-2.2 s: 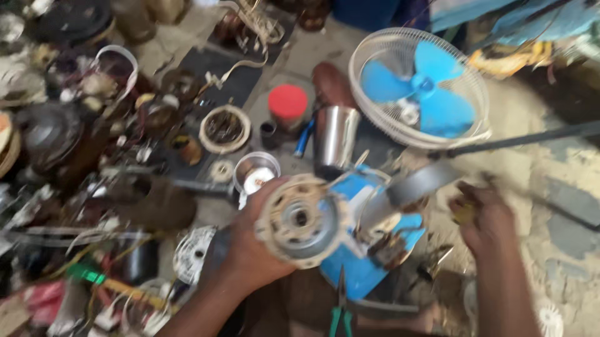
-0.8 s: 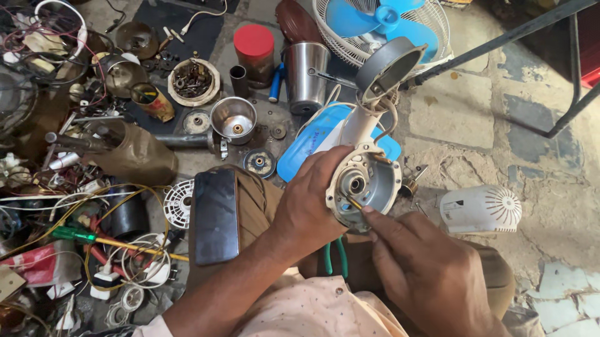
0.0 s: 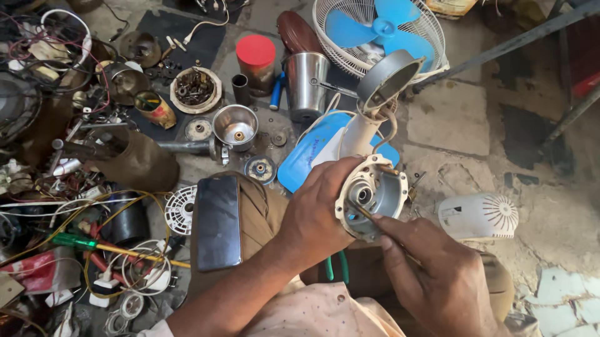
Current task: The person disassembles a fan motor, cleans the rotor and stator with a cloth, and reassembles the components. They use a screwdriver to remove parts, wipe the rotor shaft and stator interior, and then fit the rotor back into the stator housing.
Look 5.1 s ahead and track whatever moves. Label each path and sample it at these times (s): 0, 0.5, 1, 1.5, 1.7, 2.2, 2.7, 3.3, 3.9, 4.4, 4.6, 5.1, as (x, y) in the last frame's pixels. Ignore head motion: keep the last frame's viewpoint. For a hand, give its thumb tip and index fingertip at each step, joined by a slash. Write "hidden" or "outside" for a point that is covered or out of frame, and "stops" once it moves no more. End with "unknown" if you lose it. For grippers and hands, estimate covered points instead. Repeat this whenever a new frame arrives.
round metal motor end cover: (371, 198) (365, 201) (369, 198) (360, 200) (360, 201) (358, 205) (347, 190) (348, 194) (337, 219) (318, 214) (325, 219) (318, 225)
small yellow screwdriver: (386, 234) (380, 234) (382, 231) (364, 227) (363, 225) (374, 225) (405, 223) (411, 204) (363, 188) (367, 223) (353, 235) (339, 235)
left hand: (376, 217)/(358, 159) (370, 224)/(352, 166) (377, 225)/(352, 160) (361, 215)/(344, 165) (362, 218)/(346, 167) (361, 225)/(346, 172) (364, 220)/(327, 155) (370, 225)/(319, 162) (305, 185)/(340, 189) (286, 190)/(318, 191) (292, 191)/(322, 194) (292, 194)/(315, 200)
right hand: (386, 244)/(383, 220) (380, 244)/(370, 223) (388, 249)/(382, 219) (373, 253)/(358, 215) (374, 250)/(363, 215) (376, 236)/(362, 224) (402, 240)/(401, 207) (392, 215)/(403, 189) (351, 199)/(362, 178) (368, 234)/(366, 212) (356, 248)/(348, 222) (342, 240)/(333, 221)

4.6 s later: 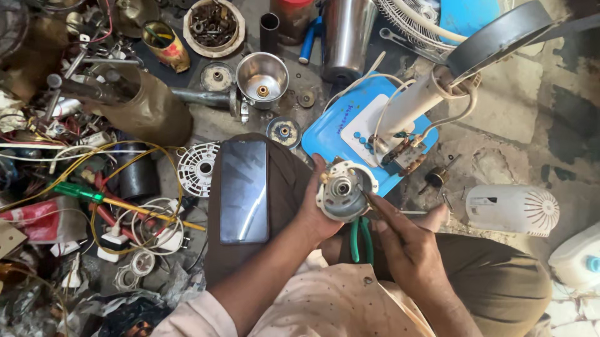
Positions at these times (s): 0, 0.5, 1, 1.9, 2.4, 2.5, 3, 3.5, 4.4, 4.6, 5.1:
round metal motor end cover: (346, 190) (338, 196) (334, 194) (325, 193) (326, 193) (327, 192) (338, 191) (343, 191) (347, 194) stops
small yellow screwdriver: (380, 213) (363, 211) (356, 204) (348, 204) hidden hidden hidden (353, 217) (346, 214) (348, 213) (354, 211)
left hand: (314, 156)/(345, 164) (313, 159)/(338, 169) (312, 161)/(336, 170) (305, 165)/(330, 171) (305, 166)/(332, 170) (306, 165)/(333, 171) (318, 163)/(337, 167) (323, 163)/(343, 169) (326, 164)/(345, 171) (328, 163)/(345, 170) (332, 163)/(346, 171)
right hand: (382, 227)/(375, 199) (365, 216)/(356, 194) (358, 209)/(349, 187) (349, 208)/(341, 187) (339, 221)/(335, 186) (340, 217)/(337, 187) (348, 218)/(344, 182) (352, 228)/(351, 201) (348, 222)/(342, 202) (351, 222)/(346, 200) (355, 217)/(349, 197)

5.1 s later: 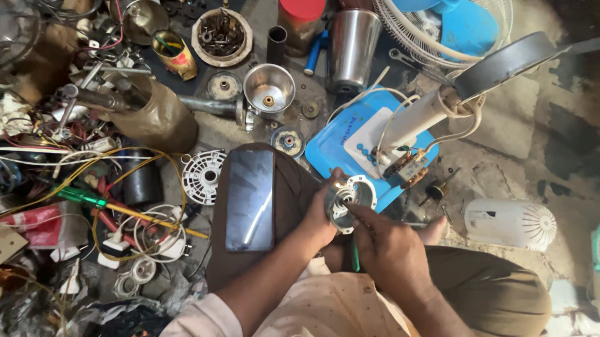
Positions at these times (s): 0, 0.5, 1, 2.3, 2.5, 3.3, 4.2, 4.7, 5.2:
round metal motor end cover: (351, 203) (350, 207) (352, 208) (349, 205) (351, 210) (356, 213) (357, 217) stops
small yellow screwdriver: (356, 222) (361, 220) (362, 218) (386, 227) (391, 222) (377, 220) (365, 216) (374, 224) (376, 221)
left hand: (334, 173)/(348, 181) (336, 174)/(350, 183) (340, 175)/(352, 183) (339, 173)/(360, 187) (345, 177)/(366, 193) (351, 180)/(365, 197) (355, 183)/(366, 199) stops
right hand: (358, 227)/(352, 208) (360, 227)/(354, 211) (366, 224)/(356, 214) (380, 232)/(378, 214) (384, 224)/(382, 206) (373, 224)/(367, 208) (368, 222)/(371, 219) (371, 227)/(370, 219) (371, 222)/(373, 213)

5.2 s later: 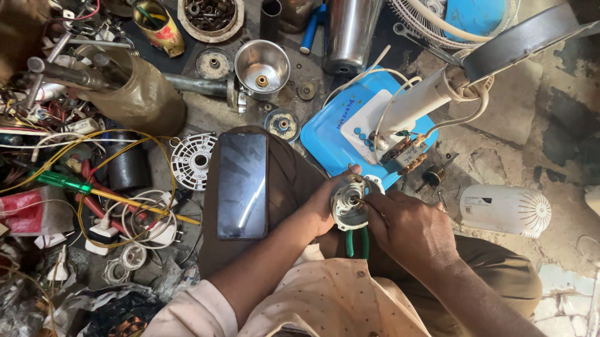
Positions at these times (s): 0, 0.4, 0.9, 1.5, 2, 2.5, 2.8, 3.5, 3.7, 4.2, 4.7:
round metal motor end cover: (355, 201) (355, 201) (356, 201) (351, 199) (352, 203) (343, 208) (364, 208) (362, 197) (355, 193) (355, 188) (357, 196)
small yellow screwdriver: (372, 207) (376, 206) (375, 202) (370, 199) (404, 205) (379, 194) (409, 196) (399, 197) (394, 197) (383, 200) (387, 203)
left hand: (354, 166)/(364, 183) (355, 167)/(364, 183) (354, 168)/(363, 183) (350, 168)/(360, 179) (351, 169)/(370, 184) (349, 174)/(359, 187) (344, 173)/(372, 184) (342, 175)/(357, 168) (341, 169)/(360, 171) (344, 173)/(357, 170) (352, 199)/(359, 178)
right hand: (367, 208)/(369, 199) (369, 206)/(367, 197) (368, 205)/(369, 197) (362, 200)/(365, 198) (382, 199)/(390, 183) (365, 201)/(376, 197) (389, 200)/(401, 202) (380, 198)/(389, 204) (379, 201)/(383, 205) (387, 211)/(386, 200) (385, 208)/(392, 204)

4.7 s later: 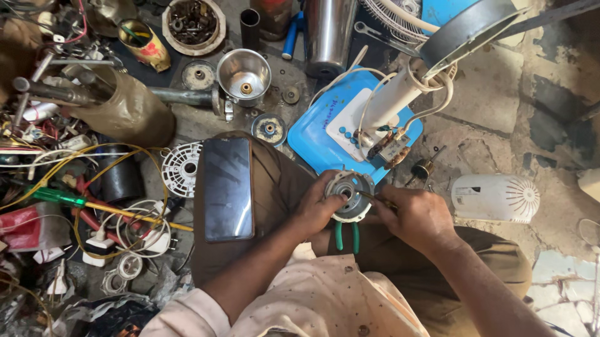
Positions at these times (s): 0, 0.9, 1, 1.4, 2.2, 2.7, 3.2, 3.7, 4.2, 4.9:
round metal motor end cover: (349, 196) (335, 181) (338, 184) (338, 178) (337, 180) (335, 178) (332, 176) (332, 177) (333, 178) (340, 193)
small yellow screwdriver: (377, 199) (363, 205) (362, 204) (362, 204) (352, 198) (343, 195) (339, 192) (343, 194) (341, 194) (365, 181)
left hand: (344, 198)/(350, 177) (317, 166)/(330, 168) (317, 166)/(331, 166) (322, 167)/(335, 162) (331, 186)/(325, 162) (331, 187)/(322, 162) (328, 184)/(322, 160) (329, 185)/(319, 161) (329, 187)/(322, 162) (337, 198)/(341, 175)
right hand: (375, 204)/(382, 200) (359, 212)/(360, 192) (357, 211)/(357, 190) (353, 204)/(354, 182) (347, 205)/(345, 188) (343, 210)/(343, 181) (339, 203)/(341, 179) (340, 197)/(340, 178) (339, 202)/(341, 180) (360, 190)/(377, 179)

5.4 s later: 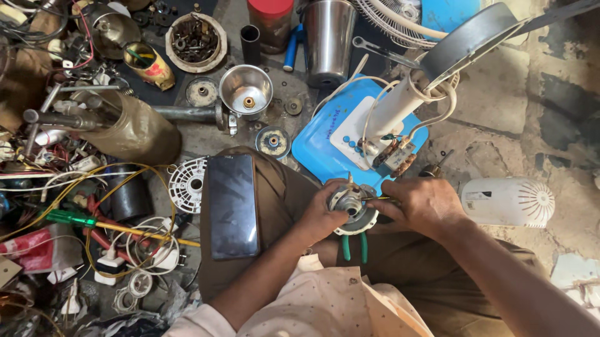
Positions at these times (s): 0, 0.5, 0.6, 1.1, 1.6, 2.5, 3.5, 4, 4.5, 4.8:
round metal motor end cover: (352, 206) (351, 200) (351, 200) (350, 198) (353, 199) (351, 197) (382, 188) (385, 185) (413, 189) (442, 190)
small yellow screwdriver: (380, 198) (386, 200) (385, 199) (360, 201) (373, 210) (368, 225) (398, 207) (395, 197) (462, 221) (474, 194)
small metal bearing retainer ring: (350, 205) (349, 201) (349, 200) (347, 200) (349, 199) (359, 201) (373, 204) (375, 199) (393, 198) (428, 198)
left hand: (346, 215)/(354, 190) (344, 208)/(350, 182) (342, 199)/(350, 180) (327, 178)/(352, 181) (334, 182)/(354, 185) (327, 176)/(354, 179) (356, 171)/(373, 156) (362, 168)/(379, 157) (402, 159)/(417, 162) (443, 160)/(429, 153)
right hand: (373, 209)/(390, 196) (366, 206)/(381, 196) (364, 210)/(376, 189) (353, 212)/(362, 188) (359, 216)/(368, 204) (362, 223)/(366, 214) (384, 206)/(392, 182) (392, 197)/(401, 186) (458, 210)/(453, 203) (448, 190)/(450, 181)

